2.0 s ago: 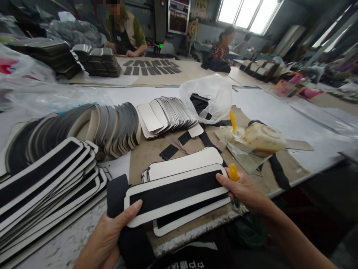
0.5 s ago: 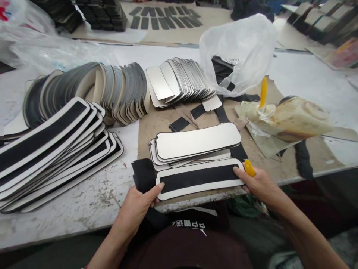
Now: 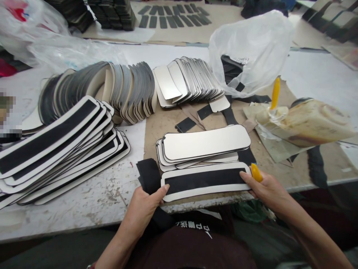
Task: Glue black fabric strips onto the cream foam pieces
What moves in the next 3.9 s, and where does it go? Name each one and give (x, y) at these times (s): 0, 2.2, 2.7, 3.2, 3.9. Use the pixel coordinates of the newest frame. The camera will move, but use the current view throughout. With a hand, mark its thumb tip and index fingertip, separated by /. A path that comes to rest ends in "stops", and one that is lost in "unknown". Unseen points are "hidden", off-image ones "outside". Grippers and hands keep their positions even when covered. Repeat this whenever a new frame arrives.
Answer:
yellow-handled glue brush: (256, 174) (304, 88) (309, 94) (280, 130) (239, 143)
bundle of black fabric strips: (150, 179) hidden hidden (135, 141) (142, 146)
cream foam piece with black strip: (206, 182) (199, 177) stops
right hand: (240, 172)/(248, 181) (290, 86)/(290, 92) (300, 92)/(299, 97) (288, 121)/(271, 127) (236, 135)/(235, 138)

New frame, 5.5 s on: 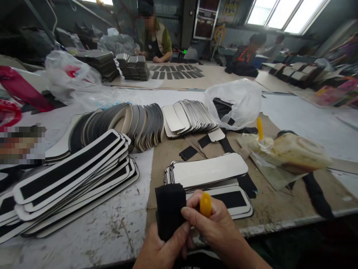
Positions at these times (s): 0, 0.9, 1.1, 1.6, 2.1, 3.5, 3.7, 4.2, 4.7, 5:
yellow-handled glue brush: (205, 207) (235, 188) (246, 168) (188, 164) (185, 166) (235, 159) (233, 158) (231, 158) (251, 161) (262, 160)
bundle of black fabric strips: hidden (178, 218) (153, 210) (151, 173) (154, 172) (155, 168) stops
black fabric strip: hidden (219, 197) (236, 210) (206, 173) (205, 173) (201, 172) (200, 174) (201, 172) (204, 172) (210, 168)
right hand: (181, 209)/(190, 215) (230, 168)/(227, 180) (220, 173)/(228, 179) (182, 171)/(188, 175) (181, 171)/(186, 173) (228, 160)/(234, 161) (227, 160)/(233, 159) (225, 161)/(234, 161) (246, 158)/(243, 163) (243, 155)/(253, 165)

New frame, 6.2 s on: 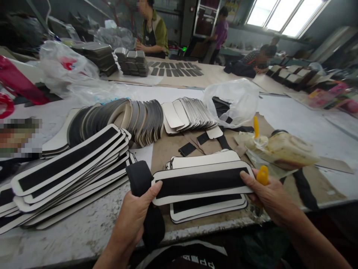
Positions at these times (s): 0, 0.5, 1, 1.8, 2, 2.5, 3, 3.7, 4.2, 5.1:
yellow-handled glue brush: (260, 185) (264, 190) (266, 206) (259, 210) (260, 210) (259, 210) (260, 206) (262, 200) (250, 190) (256, 177)
bundle of black fabric strips: (141, 184) (147, 185) (152, 205) (152, 207) (153, 207) (151, 207) (151, 205) (153, 202) (155, 196) (148, 175)
cream foam piece: (202, 182) (204, 189) (208, 211) (210, 216) (210, 217) (209, 212) (208, 213) (206, 211) (205, 200) (206, 190)
black fabric strip: (202, 182) (205, 189) (209, 211) (210, 216) (211, 216) (209, 212) (208, 213) (207, 211) (205, 199) (206, 190)
left hand: (162, 180)/(159, 174) (164, 185)/(162, 178) (173, 210)/(166, 207) (174, 212)/(170, 207) (174, 210)/(170, 203) (173, 207)/(168, 204) (170, 207)/(164, 197) (173, 210)/(167, 205) (175, 199)/(169, 211) (168, 180)/(160, 183)
right hand: (241, 175)/(245, 184) (246, 180)/(248, 188) (246, 200)/(250, 209) (240, 206)/(236, 204) (240, 206)/(236, 203) (239, 204)/(243, 211) (241, 200)/(235, 200) (244, 194)/(245, 202) (240, 185)/(247, 192) (241, 167)/(241, 180)

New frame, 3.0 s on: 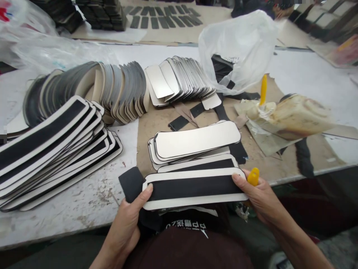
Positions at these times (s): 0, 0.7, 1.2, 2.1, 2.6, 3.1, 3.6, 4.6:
yellow-handled glue brush: (252, 180) (256, 174) (243, 163) (253, 152) (212, 176) (210, 175) (215, 176) (206, 130)
bundle of black fabric strips: (132, 185) (135, 182) (138, 175) (122, 155) (141, 173) (143, 171) (131, 167) (134, 145)
cream foam piece: (195, 188) (194, 187) (194, 175) (188, 169) (195, 175) (197, 174) (191, 176) (184, 175)
black fabric strip: (195, 188) (194, 187) (194, 175) (188, 169) (194, 174) (196, 174) (191, 176) (184, 175)
left hand: (153, 185)/(149, 175) (157, 188)/(153, 182) (160, 177)/(155, 188) (147, 159)/(141, 162) (166, 175)/(154, 177) (162, 172)/(157, 178) (148, 167)/(150, 173) (151, 146)/(153, 145)
right hand: (232, 175)/(226, 174) (236, 169)/(236, 175) (233, 159)/(240, 165) (234, 140)/(232, 156) (213, 173)/(212, 176) (214, 174)/(212, 175) (216, 174)/(217, 178) (199, 119)/(203, 128)

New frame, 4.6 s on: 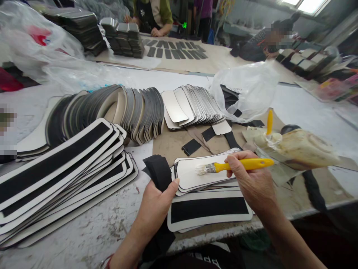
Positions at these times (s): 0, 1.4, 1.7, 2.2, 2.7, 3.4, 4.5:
yellow-handled glue brush: (235, 166) (237, 190) (235, 181) (277, 190) (201, 214) (251, 232) (196, 165)
bundle of black fabric strips: (159, 174) (157, 176) (158, 177) (147, 176) (156, 216) (198, 236) (160, 172)
black fabric strip: hidden hidden hidden hidden hidden (227, 212) (215, 176)
left hand: (178, 176)/(176, 174) (179, 179)/(174, 184) (177, 179)/(174, 177) (167, 177)/(166, 180) (183, 223)/(185, 262) (227, 257)/outside (180, 174)/(180, 167)
right hand: (229, 156)/(229, 163) (228, 181)/(227, 188) (231, 171)/(228, 178) (273, 174)/(261, 180) (164, 213)/(179, 215) (235, 211)/(233, 215) (190, 171)/(193, 174)

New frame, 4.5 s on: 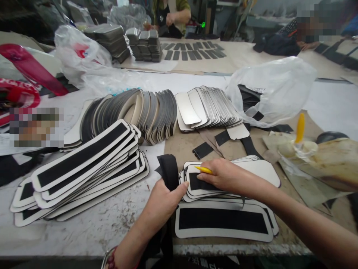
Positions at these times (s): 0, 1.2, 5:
yellow-handled glue brush: (206, 170) (266, 170) hidden
bundle of black fabric strips: (169, 173) (172, 169) (155, 188)
cream foam piece: (232, 177) (232, 177) (238, 201)
black fabric strip: (227, 185) (222, 177) (239, 202)
left hand: (189, 178)/(190, 170) (192, 176)/(186, 178) (179, 193)/(174, 187)
right hand: (199, 176)/(202, 179) (256, 168)/(262, 171) unknown

